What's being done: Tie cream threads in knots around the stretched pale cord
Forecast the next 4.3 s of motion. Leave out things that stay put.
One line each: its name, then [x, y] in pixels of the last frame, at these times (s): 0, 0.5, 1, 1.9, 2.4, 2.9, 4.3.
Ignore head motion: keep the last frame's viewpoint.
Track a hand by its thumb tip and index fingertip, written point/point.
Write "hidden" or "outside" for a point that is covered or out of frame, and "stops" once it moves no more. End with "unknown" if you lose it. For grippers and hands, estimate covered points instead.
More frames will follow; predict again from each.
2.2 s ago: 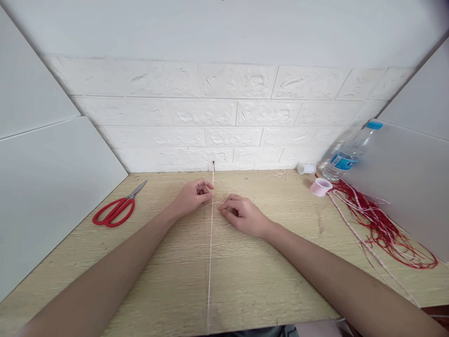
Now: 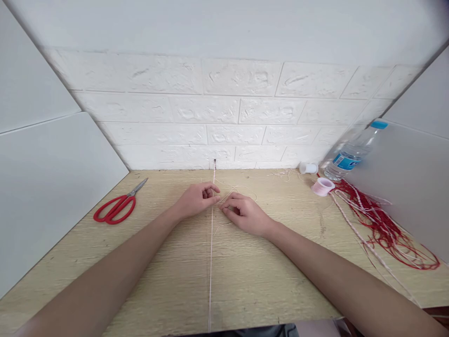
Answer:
left hand: [219, 199]/[219, 195] [216, 195]/[218, 193] [213, 199]/[220, 195] [211, 193]/[213, 185] [207, 189]/[208, 186] [213, 189]/[213, 192] [213, 185]/[212, 185]
right hand: [227, 211]/[220, 212] [226, 211]/[221, 213] [226, 211]/[221, 213] [226, 211]/[221, 213] [226, 210]/[221, 210] [226, 212]/[214, 200] [228, 210]/[222, 205]

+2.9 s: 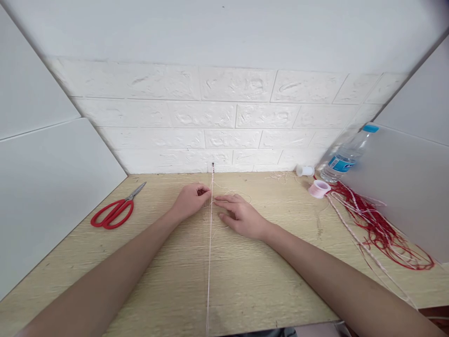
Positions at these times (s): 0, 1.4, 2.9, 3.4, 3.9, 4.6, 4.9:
left hand: [211, 193]/[211, 195] [211, 189]/[211, 188] [189, 174]/[185, 173] [194, 180]/[194, 181] [201, 201]/[201, 201] [201, 198]/[198, 201] [194, 194]/[193, 196]
right hand: [224, 216]/[213, 204] [226, 214]/[220, 209] [230, 214]/[239, 213] [230, 212]/[237, 213] [235, 210]/[235, 214] [238, 200]/[236, 196] [237, 204]/[238, 197]

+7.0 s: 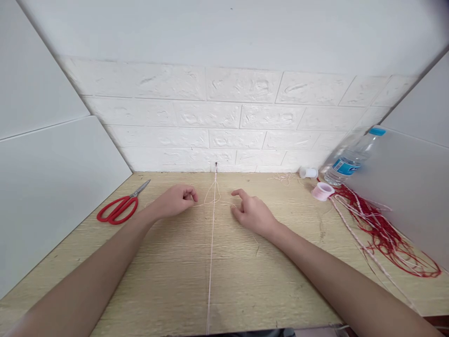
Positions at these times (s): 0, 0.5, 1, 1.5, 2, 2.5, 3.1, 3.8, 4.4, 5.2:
left hand: [191, 203]/[196, 204] [204, 206]/[200, 208] [207, 206]/[202, 206] [196, 211]/[194, 211] [209, 201]/[198, 209] [207, 204]/[199, 211] [204, 208]/[196, 212] [207, 206]/[198, 211] [208, 202]/[198, 209] [201, 201]/[194, 207]
right hand: [235, 208]/[232, 197] [234, 203]/[235, 206] [227, 208]/[229, 211] [230, 208]/[226, 204] [229, 212]/[227, 214] [229, 212]/[228, 215] [230, 212]/[230, 216] [230, 211]/[232, 215] [230, 208]/[237, 215] [234, 207]/[238, 212]

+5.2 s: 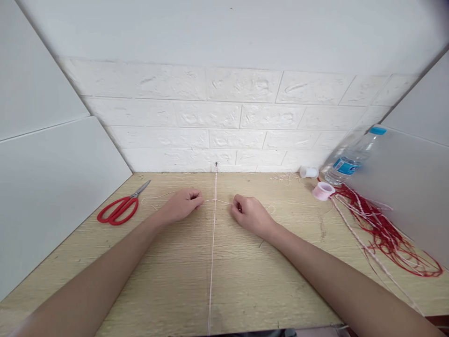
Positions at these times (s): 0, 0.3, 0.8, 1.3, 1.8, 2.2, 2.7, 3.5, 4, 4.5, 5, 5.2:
thin cream thread: [215, 200] [216, 200] [216, 199] [215, 199] [215, 198] [215, 196] [215, 195] [215, 194] [215, 190] stops
left hand: [201, 201]/[194, 207] [203, 202]/[195, 207] [202, 201]/[198, 206] [204, 203]/[209, 194] [212, 199]/[212, 201] [210, 198]/[208, 202] [206, 197]/[204, 201] [210, 195]/[210, 198] [206, 191]/[207, 194] [202, 193]/[201, 198] stops
right hand: [235, 207]/[239, 212] [235, 207]/[240, 213] [236, 207]/[239, 212] [233, 204]/[231, 197] [220, 200]/[223, 206] [222, 200]/[228, 207] [226, 199]/[229, 205] [222, 198]/[224, 202] [225, 192]/[227, 197] [228, 192]/[230, 197] [229, 193]/[231, 197] [229, 193]/[228, 195]

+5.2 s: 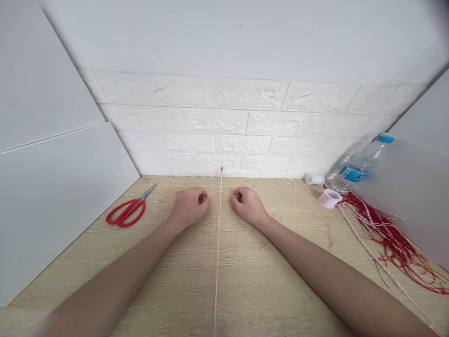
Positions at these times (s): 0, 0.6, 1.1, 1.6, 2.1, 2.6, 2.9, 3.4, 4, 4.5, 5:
thin cream thread: [221, 193] [221, 191] [220, 190] [220, 189] [221, 189] [220, 189] [220, 189] [221, 189] [223, 199] [222, 203] [230, 192]
left hand: [208, 198]/[207, 201] [214, 191]/[218, 193] [219, 192]/[219, 194] [218, 189]/[216, 195] [215, 189]/[212, 198] [215, 190]/[211, 198] [214, 190]/[211, 198] [215, 193]/[211, 202] [226, 213]/[221, 220] [218, 207]/[229, 195] [213, 197]/[214, 199]
right hand: [235, 198]/[233, 199] [227, 195]/[223, 191] [225, 194]/[222, 196] [227, 191]/[228, 194] [227, 189]/[229, 192] [227, 189]/[229, 192] [227, 190]/[228, 192] [230, 188]/[231, 190] [227, 200]/[230, 212] [232, 215]/[223, 214] [255, 184]/[249, 182]

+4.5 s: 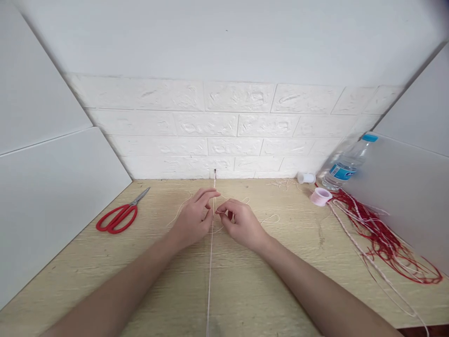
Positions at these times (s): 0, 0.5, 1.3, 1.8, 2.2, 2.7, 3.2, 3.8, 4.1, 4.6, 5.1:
thin cream thread: [215, 206] [224, 194] [221, 198] [224, 200] [224, 200] [217, 200] [218, 199] [214, 206] [215, 208] [215, 210] [216, 206]
left hand: [212, 209]/[222, 197] [206, 200]/[208, 201] [206, 203]/[209, 207] [206, 204]/[210, 208] [206, 204]/[210, 207] [207, 204]/[212, 207] [209, 204]/[212, 204] [210, 203]/[210, 207] [212, 208]/[214, 209] [216, 214]/[218, 211] [214, 206]/[212, 210]
right hand: [226, 217]/[217, 217] [248, 186]/[242, 183] [244, 197]/[243, 208] [269, 244]/[257, 233] [259, 224]/[257, 225] [226, 205]/[223, 195] [230, 205]/[229, 198] [226, 222]/[220, 212] [223, 220]/[216, 211] [221, 219]/[215, 211] [225, 211]/[222, 201]

